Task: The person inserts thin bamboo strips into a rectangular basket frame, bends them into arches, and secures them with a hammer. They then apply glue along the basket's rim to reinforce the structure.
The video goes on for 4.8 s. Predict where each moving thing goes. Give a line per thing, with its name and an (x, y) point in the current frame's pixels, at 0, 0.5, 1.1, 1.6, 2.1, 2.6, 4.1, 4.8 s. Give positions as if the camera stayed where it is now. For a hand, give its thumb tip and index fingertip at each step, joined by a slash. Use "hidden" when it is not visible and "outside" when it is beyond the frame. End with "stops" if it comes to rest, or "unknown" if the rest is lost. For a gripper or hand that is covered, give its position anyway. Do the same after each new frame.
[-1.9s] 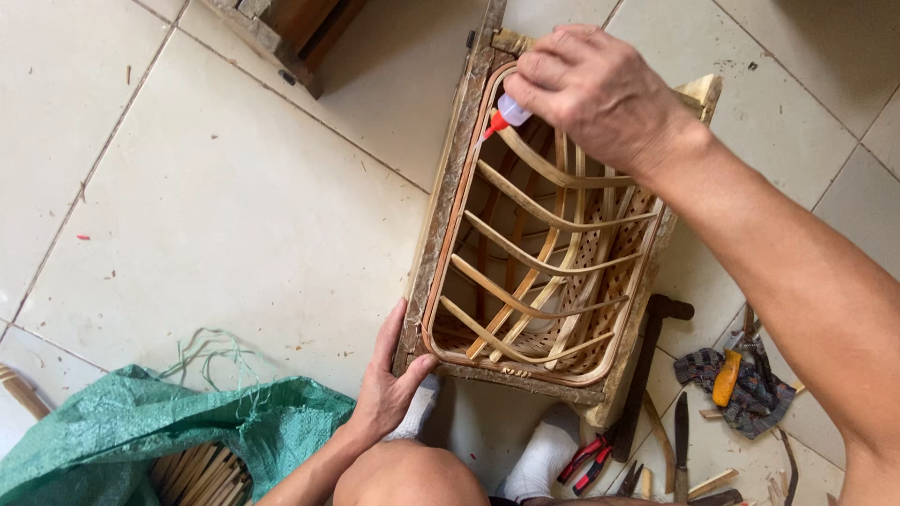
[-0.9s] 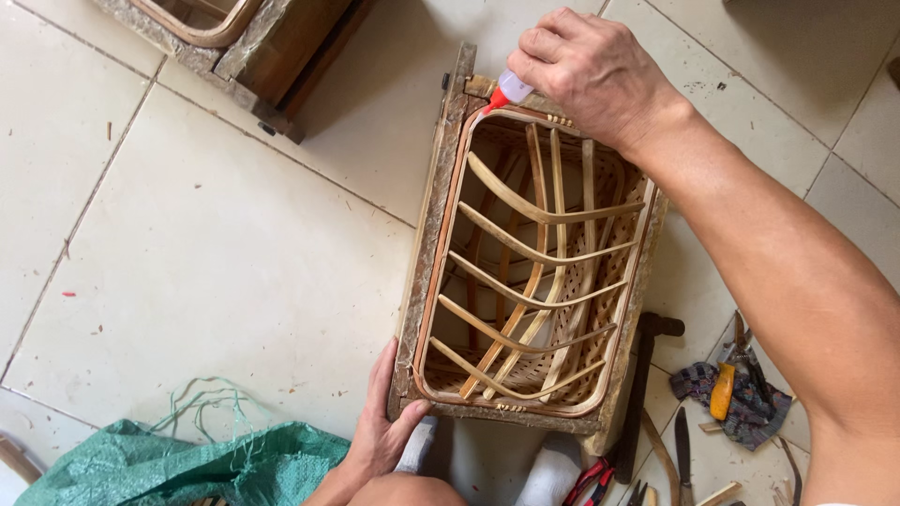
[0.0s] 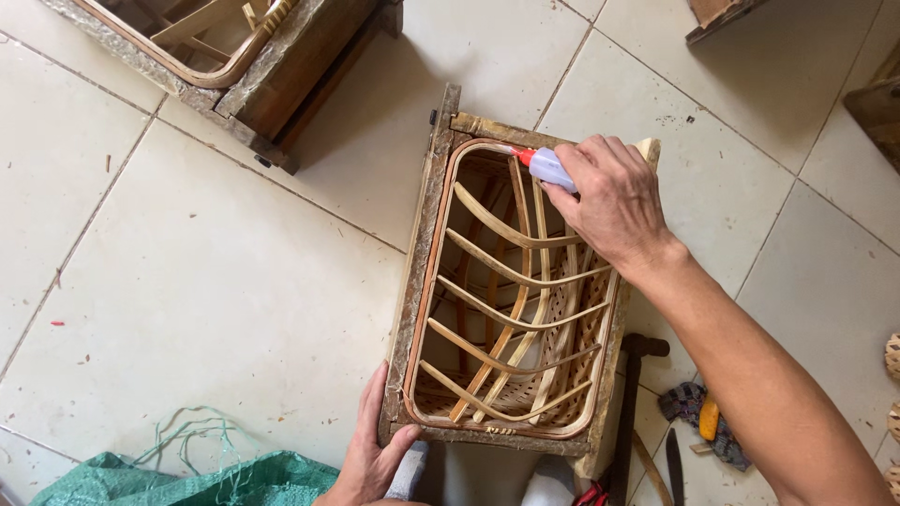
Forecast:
small glue bottle with red nozzle: (550, 167) (585, 177) (620, 186) (658, 196) (685, 215) (629, 289) (608, 389) (608, 475)
wooden mold holding bamboo basket: (515, 288) (511, 288) (514, 288) (507, 288) (502, 288) (486, 280) (503, 271) (503, 273)
left hand: (415, 427)/(382, 367) (417, 428)/(383, 368) (414, 424)/(382, 366) (407, 424)/(380, 367) (402, 420)/(376, 365) (398, 419)/(368, 361) (414, 424)/(380, 356) (420, 432)/(376, 361)
right hand: (546, 185)/(559, 158) (582, 195)/(594, 165) (621, 205)/(634, 176) (654, 211)/(670, 183) (676, 232)/(700, 206) (649, 285)/(622, 288) (627, 385)/(599, 379) (618, 482)/(599, 472)

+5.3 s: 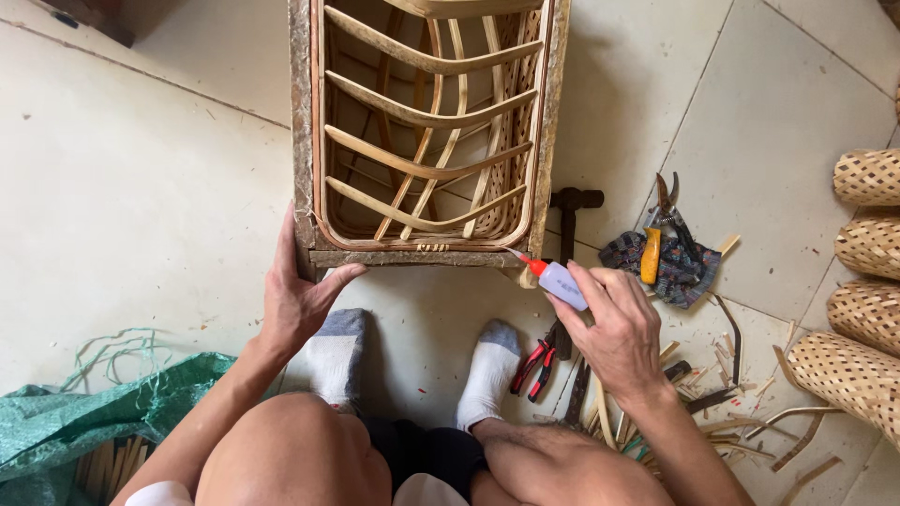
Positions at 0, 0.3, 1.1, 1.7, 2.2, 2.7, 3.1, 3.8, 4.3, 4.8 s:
small glue bottle with red nozzle: (560, 282) (555, 278) (528, 280) (487, 283) (468, 281) (451, 281) (433, 283) (396, 178) (332, 163) (346, 85)
left hand: (360, 268)/(292, 197) (358, 268)/(290, 199) (363, 271)/(293, 206) (363, 277)/(293, 209) (368, 277)/(299, 211) (373, 276)/(301, 211) (374, 277)/(299, 211) (346, 253)/(309, 210) stops
right hand: (555, 300)/(572, 266) (553, 293)/(567, 259) (530, 296)/(538, 262) (489, 301)/(493, 266) (473, 300)/(476, 262) (458, 298)/(459, 263) (438, 297)/(438, 268) (413, 184)/(390, 151) (351, 151)/(319, 132) (360, 60)/(338, 53)

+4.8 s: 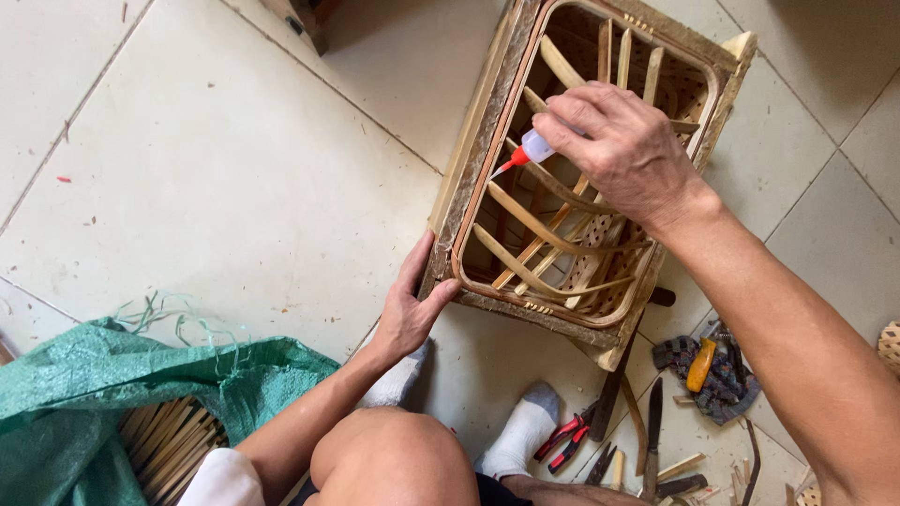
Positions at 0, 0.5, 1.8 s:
small glue bottle with red nozzle: (536, 146) (548, 127) outside
wooden mold holding bamboo basket: (585, 166) (593, 165) (604, 166)
right hand: (558, 131)/(543, 120) (568, 108)/(556, 97) outside

